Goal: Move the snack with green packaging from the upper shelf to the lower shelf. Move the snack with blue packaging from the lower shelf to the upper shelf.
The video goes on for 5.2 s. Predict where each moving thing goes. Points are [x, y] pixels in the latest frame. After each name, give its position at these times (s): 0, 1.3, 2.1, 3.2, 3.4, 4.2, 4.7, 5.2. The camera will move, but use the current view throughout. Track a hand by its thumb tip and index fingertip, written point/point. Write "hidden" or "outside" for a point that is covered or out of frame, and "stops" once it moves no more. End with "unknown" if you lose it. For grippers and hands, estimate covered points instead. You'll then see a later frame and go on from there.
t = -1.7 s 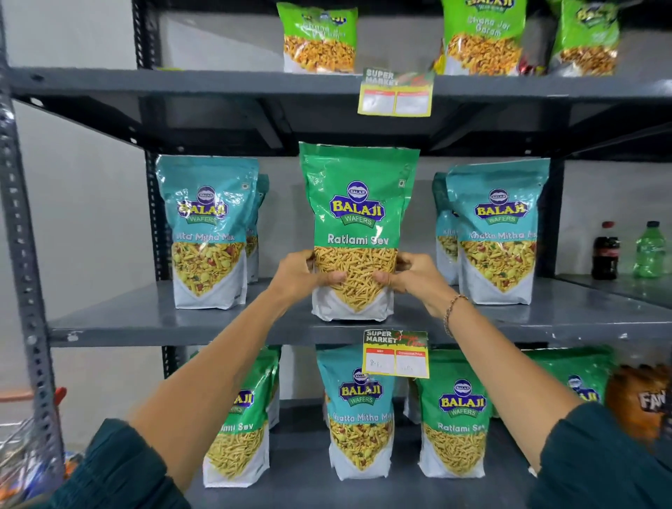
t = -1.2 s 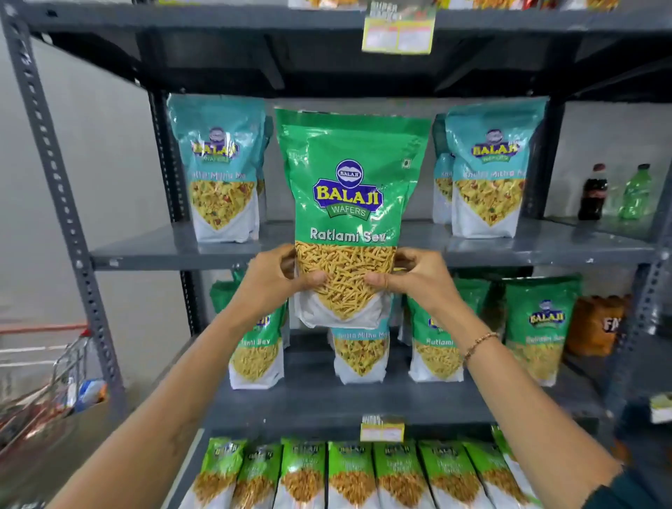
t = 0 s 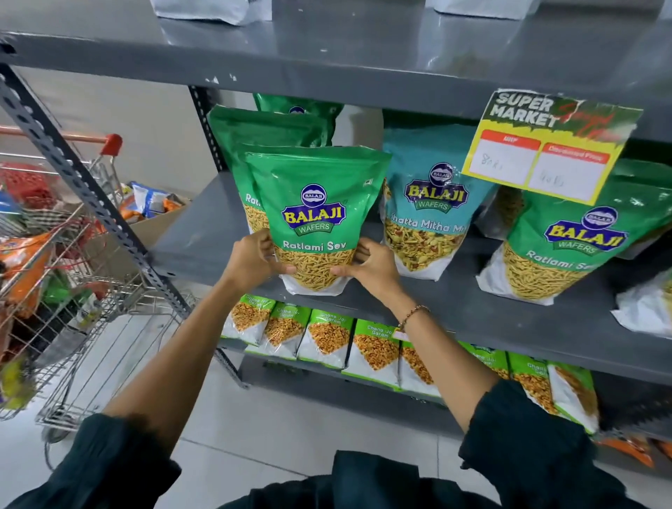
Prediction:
blue Balaji Khatta Mitha Mix pouch: [430, 202] [439, 215] [451, 242] [443, 225] stops
green Balaji Ratlami Sev pouch: [572, 237] [572, 237] [589, 340] [601, 316] [602, 315] [603, 250] [601, 226] [595, 239]
left hand: [300, 271]/[284, 242] [409, 270]/[398, 243] [413, 293]/[398, 265] [516, 300]/[535, 293] [519, 299]/[531, 300] [541, 264]/[524, 252] [554, 283]/[524, 245] [535, 286]/[512, 260]
right hand: [331, 272]/[342, 246] [428, 275]/[453, 258] [451, 312]/[464, 282] [479, 305]/[493, 294] [512, 332]/[512, 328] [632, 248]/[647, 272] [554, 287]/[589, 263] [548, 295]/[587, 269]

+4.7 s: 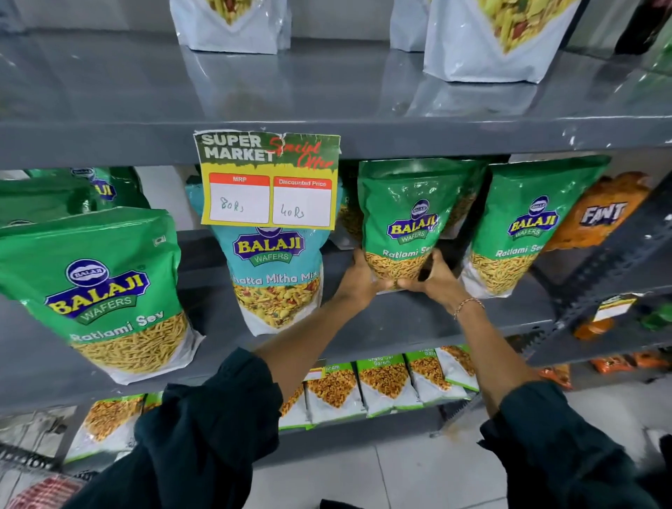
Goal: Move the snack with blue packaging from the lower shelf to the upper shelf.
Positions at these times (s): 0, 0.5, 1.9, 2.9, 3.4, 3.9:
blue Balaji Khatta Mitha Mix pouch: [271, 260] [271, 260] [284, 326] outside outside outside
green Balaji Ratlami Sev pouch: [410, 222] [407, 235] [402, 249] stops
left hand: [394, 281]/[365, 252] [381, 288]/[359, 269] [266, 397]/[238, 342] outside outside outside
right hand: [396, 285]/[419, 253] [392, 294]/[418, 259] [307, 394]/[319, 356] outside outside outside

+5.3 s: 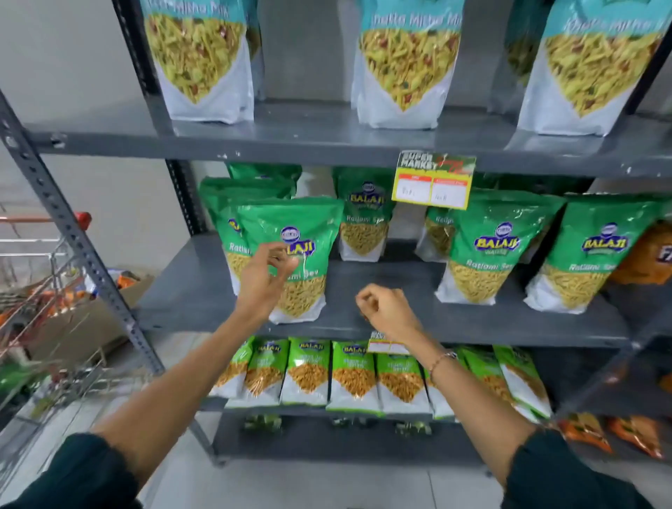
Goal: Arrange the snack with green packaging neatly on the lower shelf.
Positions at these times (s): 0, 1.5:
green Balaji Ratlami Sev pouch: [294, 258] [367, 237]
left hand: [297, 259]/[290, 252] [360, 279]/[342, 266]
right hand: [362, 302]/[359, 305] [383, 280]/[387, 263]

